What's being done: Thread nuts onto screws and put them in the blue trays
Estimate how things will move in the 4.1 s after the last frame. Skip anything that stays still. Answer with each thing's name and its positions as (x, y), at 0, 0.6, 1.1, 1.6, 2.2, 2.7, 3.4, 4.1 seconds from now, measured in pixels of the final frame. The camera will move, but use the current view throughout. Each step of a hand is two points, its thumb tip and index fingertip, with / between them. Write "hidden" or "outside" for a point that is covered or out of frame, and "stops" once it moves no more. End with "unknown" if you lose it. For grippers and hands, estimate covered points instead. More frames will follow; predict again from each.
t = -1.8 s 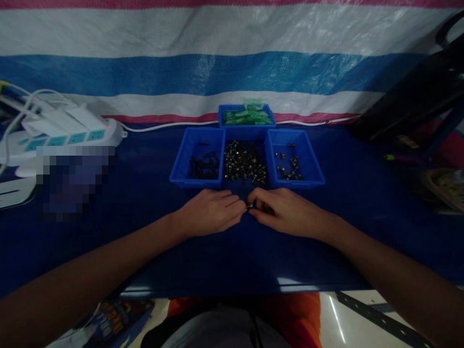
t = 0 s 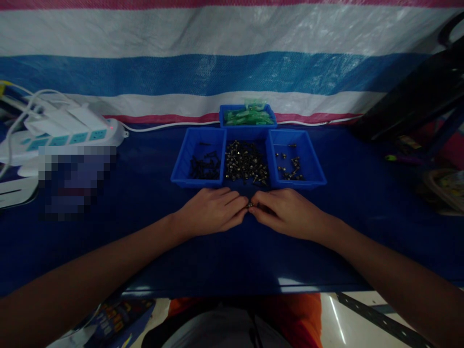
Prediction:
black screw with silver nut: (249, 205) (250, 201) (249, 201) (249, 204) (249, 205) (249, 210) (248, 218) (249, 211)
left hand: (245, 211)/(238, 207) (243, 209)/(247, 199) (243, 208)/(245, 200) (244, 211)/(240, 206) (245, 212)/(245, 203) (245, 215)/(246, 208) (245, 225)/(246, 220) (249, 218)/(246, 211)
right hand: (252, 211)/(258, 214) (253, 207)/(259, 216) (254, 206)/(257, 212) (253, 207)/(257, 213) (254, 209)/(259, 217) (258, 217)/(264, 222) (259, 225)/(264, 230) (254, 214)/(256, 219)

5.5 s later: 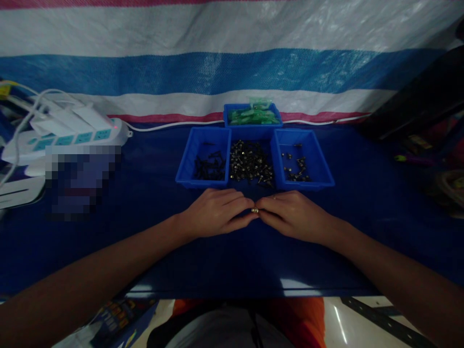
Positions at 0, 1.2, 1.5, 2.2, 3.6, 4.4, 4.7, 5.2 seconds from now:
black screw with silver nut: (255, 211) (255, 204) (255, 206) (254, 201) (256, 210) stops
right hand: (260, 214)/(262, 220) (261, 208)/(262, 210) (261, 208)/(264, 212) (260, 208)/(255, 210) (261, 213)/(265, 220) stops

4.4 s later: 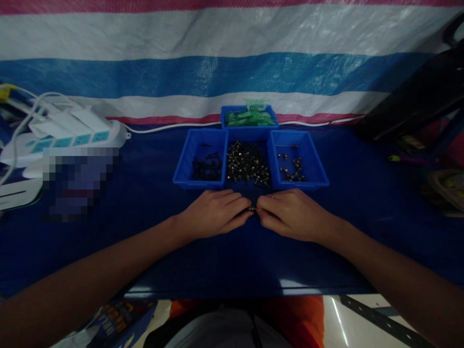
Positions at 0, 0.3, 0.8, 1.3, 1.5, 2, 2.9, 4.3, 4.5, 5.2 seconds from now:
black screw with silver nut: (254, 209) (253, 209) (250, 209) (249, 212) (249, 213) (250, 210) (251, 202) (250, 203) (250, 201) (263, 187)
left hand: (250, 216)/(245, 210) (249, 214)/(240, 212) (248, 215)/(243, 210) (248, 220)/(248, 207) (245, 219)/(247, 210) (247, 217)/(246, 209) (249, 209)/(249, 202) (251, 214)/(245, 208) (249, 210)/(245, 206) (246, 207)/(247, 203)
right hand: (261, 212)/(265, 218) (258, 213)/(265, 217) (256, 214)/(263, 218) (258, 218)/(260, 221) (258, 218)/(261, 222) (259, 216)/(264, 219) (261, 208)/(256, 205) (257, 209)/(249, 207) (256, 211)/(252, 207) (273, 194)/(270, 190)

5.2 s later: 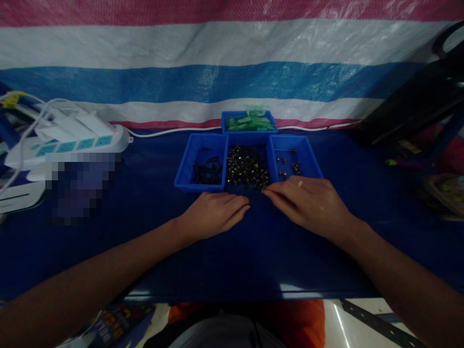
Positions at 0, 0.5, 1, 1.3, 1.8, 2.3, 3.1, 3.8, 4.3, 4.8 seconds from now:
black screw with silver nut: (262, 190) (296, 150) hidden hidden hidden hidden hidden hidden hidden hidden
small black screw: hidden (251, 186) (251, 202) (254, 204) stops
left hand: (246, 210)/(247, 206) (246, 207)/(252, 193) (244, 213)/(248, 202) (243, 213)/(245, 209) (244, 219)/(249, 218) (245, 217)/(249, 218) (244, 214)/(238, 211) (244, 213)/(235, 211) (243, 214)/(241, 208) (244, 217)/(251, 210)
right hand: (273, 198)/(269, 194) (304, 158)/(298, 152) (259, 216)/(253, 215) (258, 211)/(257, 210) (257, 211)/(254, 209) (255, 213)/(258, 215) (256, 213)/(257, 210) (256, 213)/(258, 212) (256, 211)/(260, 214) (256, 216)/(259, 219)

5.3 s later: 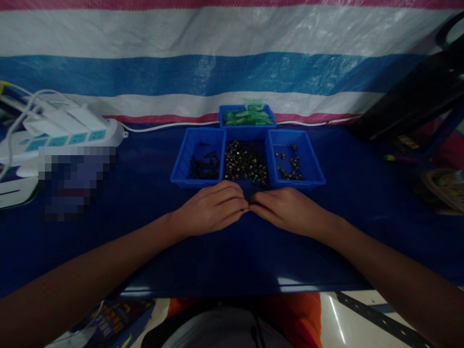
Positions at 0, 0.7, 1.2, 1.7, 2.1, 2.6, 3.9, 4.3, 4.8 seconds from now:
left hand: (243, 211)/(248, 209) (245, 213)/(237, 210) (245, 215)/(245, 211) (242, 209)/(236, 207) (243, 209)/(234, 207) (243, 208)/(233, 207) (243, 207)/(233, 207) (246, 212)/(243, 201) (240, 211)/(245, 208)
right hand: (252, 209)/(257, 211) (254, 212)/(257, 212) (254, 213)/(259, 214) (253, 211)/(255, 208) (256, 209)/(254, 206) (255, 208)/(253, 200) (253, 208)/(251, 197) (253, 206)/(255, 208) (252, 210)/(252, 213)

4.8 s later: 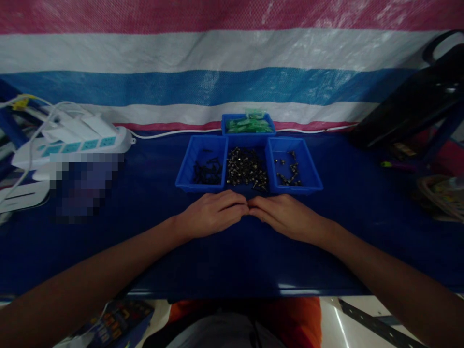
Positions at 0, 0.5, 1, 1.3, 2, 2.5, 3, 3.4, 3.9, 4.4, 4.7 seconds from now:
small black screw: (248, 206) (247, 211) (246, 210) (248, 210) (251, 214) (251, 211) (251, 210) (250, 205) (250, 205) (224, 178) hidden
left hand: (242, 215)/(247, 212) (245, 214)/(243, 212) (244, 216)/(239, 213) (246, 219)/(247, 210) (247, 220)/(240, 219) (247, 218)/(248, 212) (245, 215)/(244, 211) (245, 212)/(244, 209) (243, 212)/(243, 207) (221, 187)/(224, 182) (212, 171)/(204, 170)
right hand: (253, 215)/(253, 217) (250, 228)/(254, 220) (255, 213)/(260, 217) (255, 213)/(258, 218) (256, 216)/(262, 221) (254, 216)/(259, 222) (251, 219)/(253, 216) (256, 211)/(252, 209) (256, 212)/(255, 212) (257, 208)/(252, 192) (259, 206)/(253, 198)

